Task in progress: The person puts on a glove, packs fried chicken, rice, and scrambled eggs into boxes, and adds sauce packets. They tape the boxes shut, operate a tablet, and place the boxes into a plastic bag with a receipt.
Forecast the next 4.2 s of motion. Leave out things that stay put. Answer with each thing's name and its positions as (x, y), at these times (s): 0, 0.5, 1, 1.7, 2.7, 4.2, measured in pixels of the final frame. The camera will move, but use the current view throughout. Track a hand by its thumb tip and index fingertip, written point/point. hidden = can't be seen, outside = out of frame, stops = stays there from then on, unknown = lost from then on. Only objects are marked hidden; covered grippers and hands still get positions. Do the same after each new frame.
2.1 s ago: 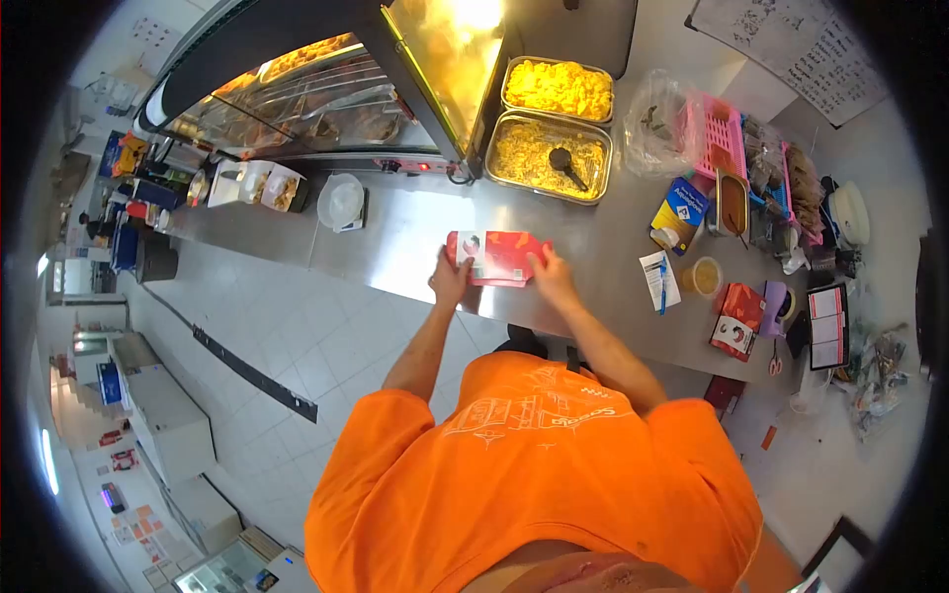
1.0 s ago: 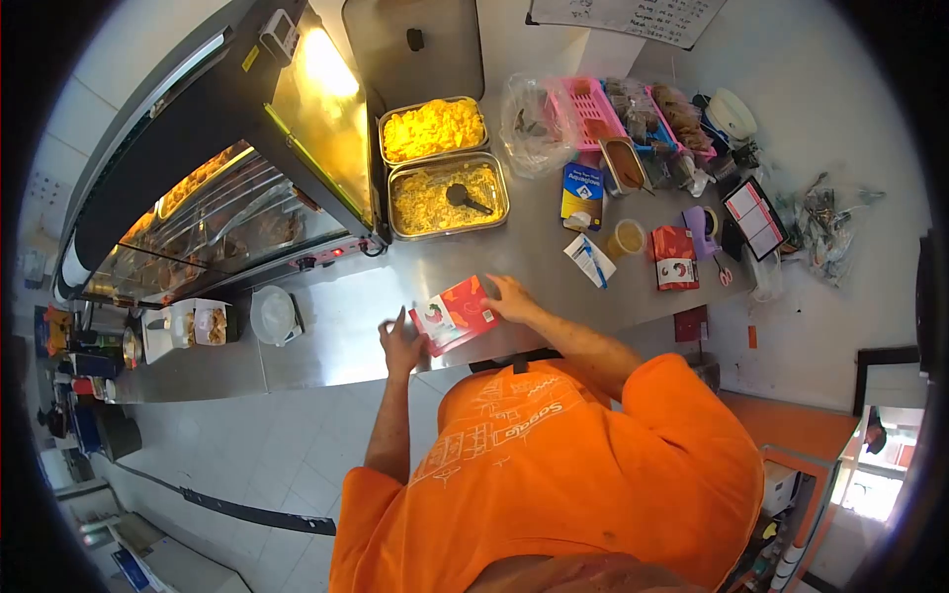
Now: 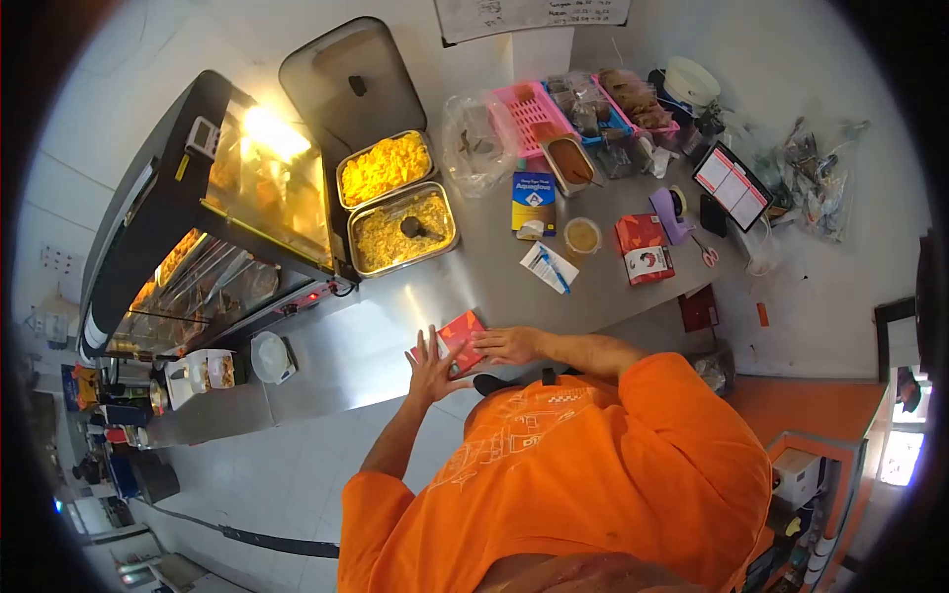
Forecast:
red takeaway box: (461, 341) (514, 323) (613, 287) (657, 220) (657, 242) (657, 242)
white paper receipt: (549, 267) (549, 267) (549, 267) (549, 267) (553, 263) (655, 246)
purple tape dispenser: (670, 213) (670, 213) (674, 212) (701, 209) (674, 215) (681, 230)
left hand: (461, 381)/(462, 343) (534, 346)/(508, 319) (631, 316)/(615, 279) (667, 253)/(669, 212) (546, 265)/(516, 272) (649, 246)/(640, 209)
right hand: (493, 363)/(479, 353) (696, 215)/(703, 211) (684, 216)/(679, 223) (679, 238)/(677, 250) (686, 217)/(686, 223) (689, 226)/(694, 226)

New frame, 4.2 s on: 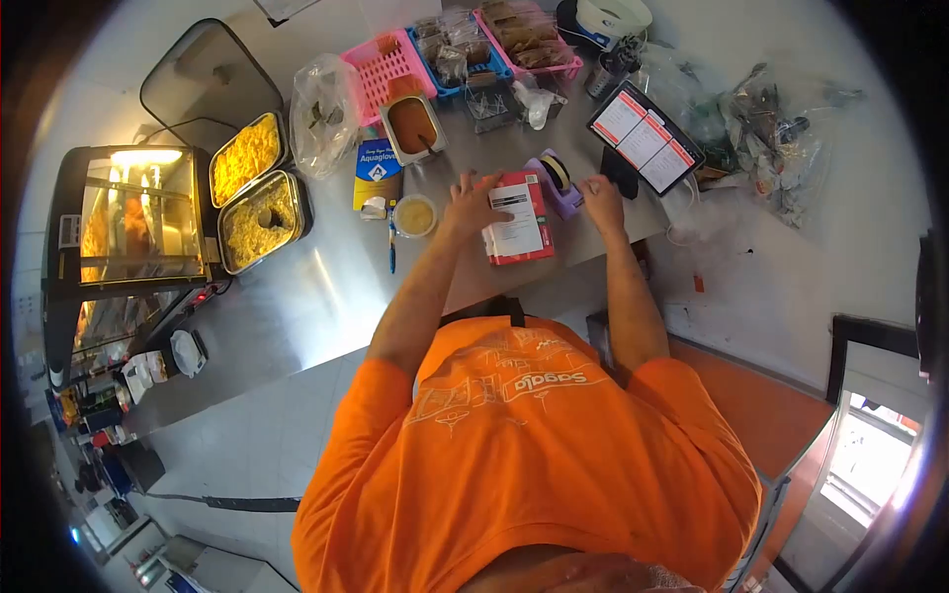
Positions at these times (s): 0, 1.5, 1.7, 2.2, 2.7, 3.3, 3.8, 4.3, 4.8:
red takeaway box: (516, 216) (515, 216) (517, 220) (506, 214) (482, 267) stops
white paper receipt: (513, 219) (516, 221) (517, 220) (507, 217) (478, 265) (488, 264) stops
small clear plastic packet: hidden hidden hidden hidden hidden hidden hidden (566, 54) (509, 162)
left hand: (504, 220)/(495, 176) (512, 259)/(512, 217) (512, 263)/(512, 217) (515, 221)/(512, 196) (475, 272)/(488, 236) (548, 141)/(537, 113) (544, 108)/(540, 101) (553, 79)/(545, 74) (512, 170)/(505, 154)
right hand: (573, 189)/(584, 188) (528, 254)/(546, 263) (533, 264)/(544, 254) (520, 237)/(508, 239) (491, 306)/(490, 300) (543, 65)/(545, 66) (547, 82)/(560, 71) (580, 49)/(580, 50) (537, 154)/(533, 138)

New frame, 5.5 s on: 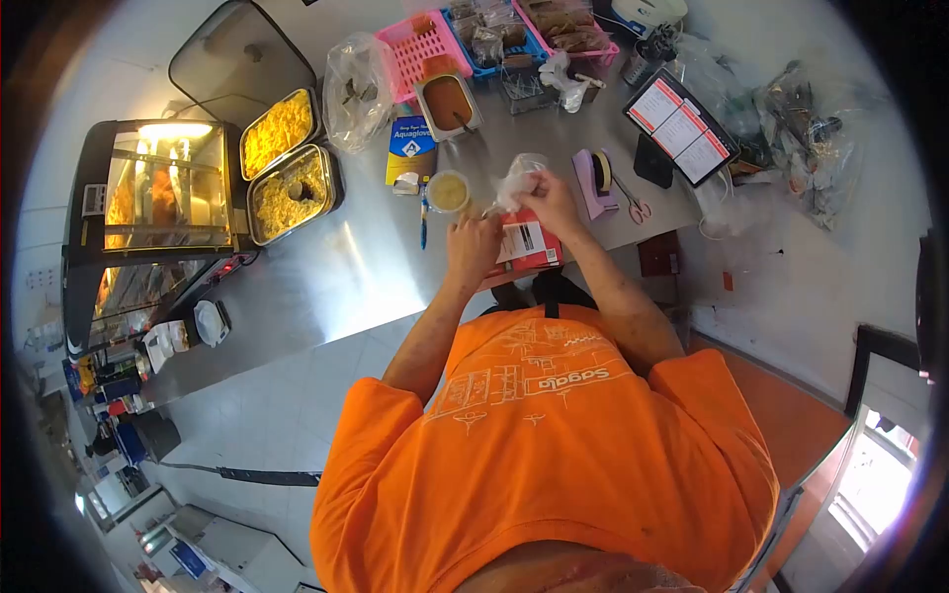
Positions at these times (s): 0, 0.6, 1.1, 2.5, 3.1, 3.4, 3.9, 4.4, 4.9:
red takeaway box: (523, 242) (523, 242) (523, 242) (512, 247) (522, 215) (517, 210) (539, 200) stops
white paper receipt: (519, 240) (519, 240) (519, 240) (508, 244) (523, 215) (519, 212) (550, 202) (544, 205) (539, 207)
large clear plastic bag: hidden hidden hidden hidden hidden hidden (718, 64) (823, 123) (710, 284)
small clear plastic packet: (517, 184) (504, 197) (491, 215) hidden hidden hidden hidden hidden hidden
left hand: (500, 237)/(496, 222) (495, 244)/(489, 235) (498, 243)/(498, 235) (525, 247)/(533, 205) (540, 228)/(521, 204) (536, 216)/(495, 200) (641, 199)/(626, 168) (756, 104)/(743, 63) (654, 242)/(664, 239)
right hand: (522, 194)/(522, 182) (519, 198)/(517, 191) (509, 221)/(503, 195) (547, 262)/(542, 273) (564, 177)/(561, 181) (739, 208)/(739, 209) (725, 71)/(731, 70) (859, 136)/(839, 113) (785, 294)/(782, 266)

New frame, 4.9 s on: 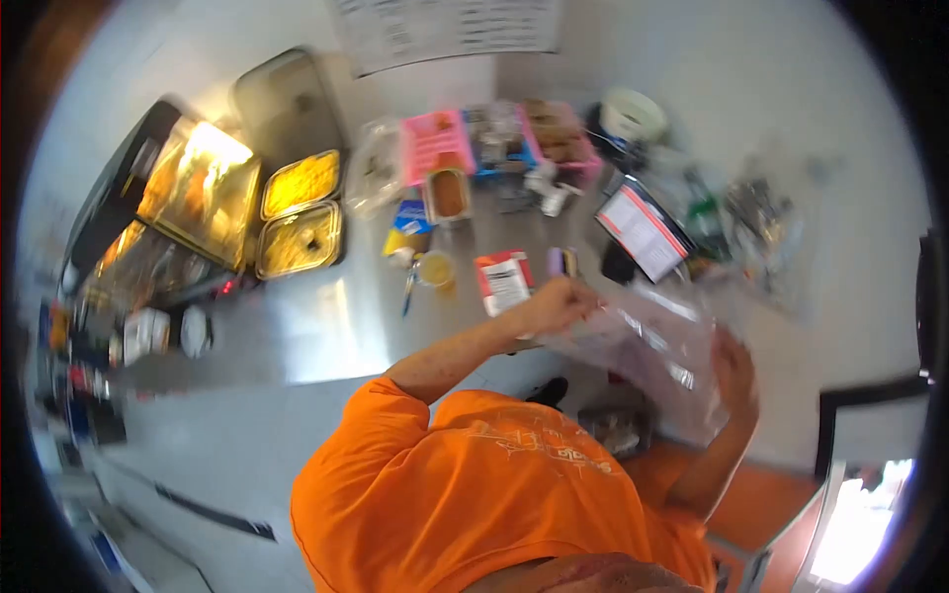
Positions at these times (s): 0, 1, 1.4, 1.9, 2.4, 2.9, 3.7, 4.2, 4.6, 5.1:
large clear plastic bag: (645, 344) (491, 427) (436, 428) (324, 370) (242, 270) (288, 362) (324, 329) (327, 328) (324, 322) (321, 315)
left hand: (594, 308)/(605, 308) (446, 444)/(451, 432) (438, 440)/(424, 427) (297, 363)/(292, 356) (218, 342)/(210, 333) (240, 362)/(245, 364) (287, 339)/(288, 330) (312, 342)/(305, 325) (330, 369)/(331, 327) (463, 313)/(469, 324)
right hand: (718, 345)/(716, 324) (546, 372)/(563, 353) (453, 421)/(455, 418) (328, 359)/(326, 337) (321, 309)/(317, 299) (345, 376)/(344, 379) (356, 287)/(366, 272) (349, 351)/(324, 315) (336, 334)/(324, 317) (518, 279)/(522, 286)

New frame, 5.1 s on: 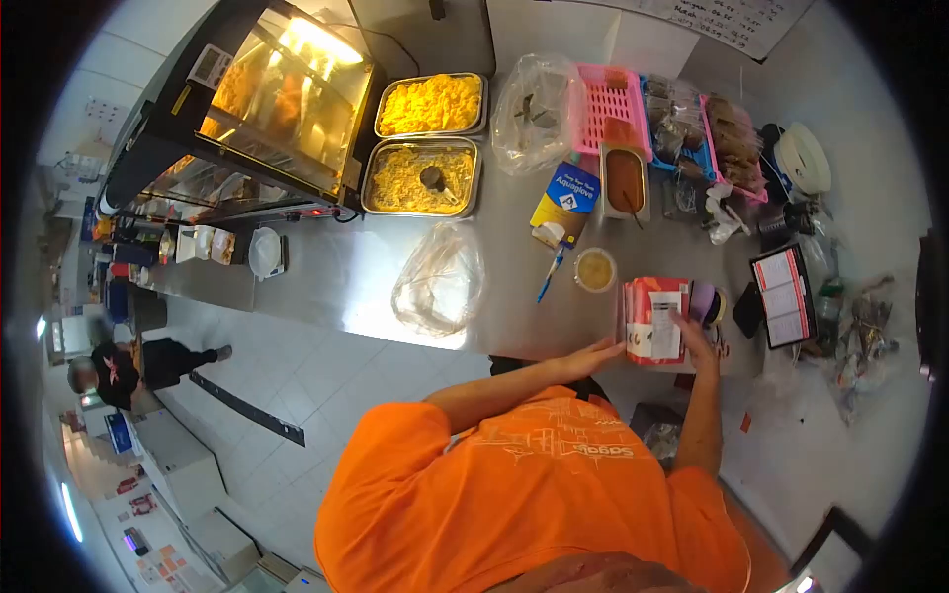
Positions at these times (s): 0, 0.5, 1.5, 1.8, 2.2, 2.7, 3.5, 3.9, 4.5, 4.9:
red takeaway box: (657, 319) (682, 330) (434, 284) (412, 263) (407, 268) (364, 253) (430, 244) (448, 264) (533, 264) (503, 212)
red takeaway box: (630, 319) (657, 307) hidden hidden hidden hidden hidden hidden (545, 320) (526, 250)
white paper receipt: (664, 323) (680, 340) (435, 292) (414, 275) (411, 274) (367, 253) hidden hidden hidden hidden
large clear plastic bag: (439, 279) (439, 279) (413, 274) (404, 266) (406, 272) (352, 258) (402, 248) (438, 263) (509, 247) (527, 206)
left hand: (620, 342)/(611, 341) (670, 321)/(649, 292) (379, 303)/(384, 309) (371, 307)/(372, 315) (372, 315)/(377, 322) (323, 287)/(325, 278) (422, 276)/(423, 244) (433, 243)/(443, 231) (468, 148)/(469, 168) (490, 205)/(487, 183)
right hand: (673, 311)/(668, 312) (698, 330)/(682, 328) (441, 280)/(443, 281) (443, 231)/(462, 224) (437, 230)/(448, 225) (380, 220)/(377, 213) (389, 255)/(391, 243) (386, 265)/(381, 246) (550, 308)/(592, 288) (694, 176)/(696, 170)

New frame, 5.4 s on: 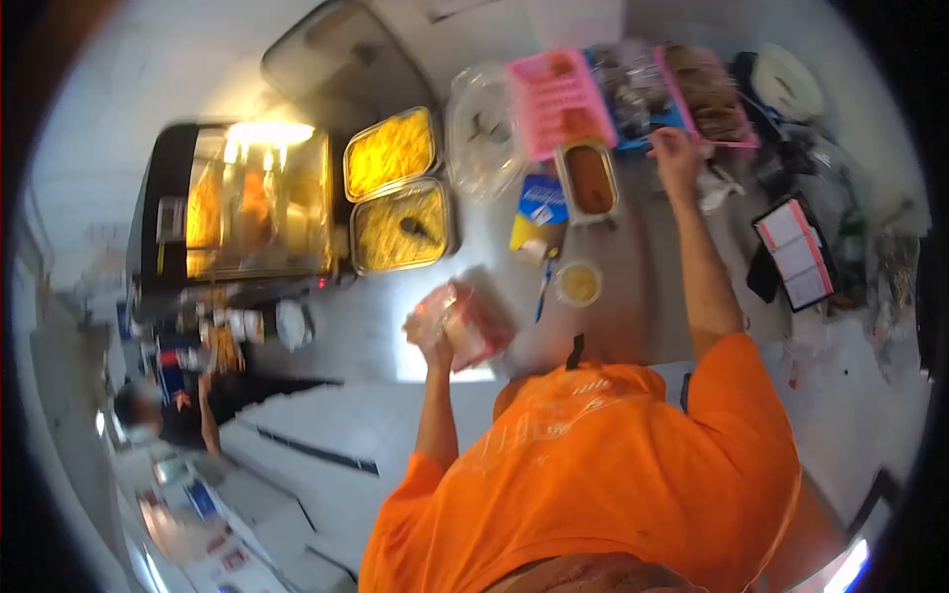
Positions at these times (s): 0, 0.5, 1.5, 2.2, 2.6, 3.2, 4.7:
red takeaway box: (486, 323) hidden hidden hidden hidden hidden (528, 325)
large clear plastic bag: (455, 325) (461, 336) (453, 324) (453, 326) (451, 325) (461, 318) (502, 340)
left hand: (436, 319)/(435, 305) (422, 344)/(425, 337) (431, 332)/(439, 323) (430, 336)/(437, 327) (429, 334)/(438, 328) (434, 336)/(438, 331) (647, 342)/(641, 321)
right hand: (654, 135)/(654, 134) (441, 319)/(442, 312) (439, 338)/(448, 325) (435, 329)/(445, 316) (438, 338)/(443, 325) (436, 329)/(435, 317) (780, 306)/(796, 292)

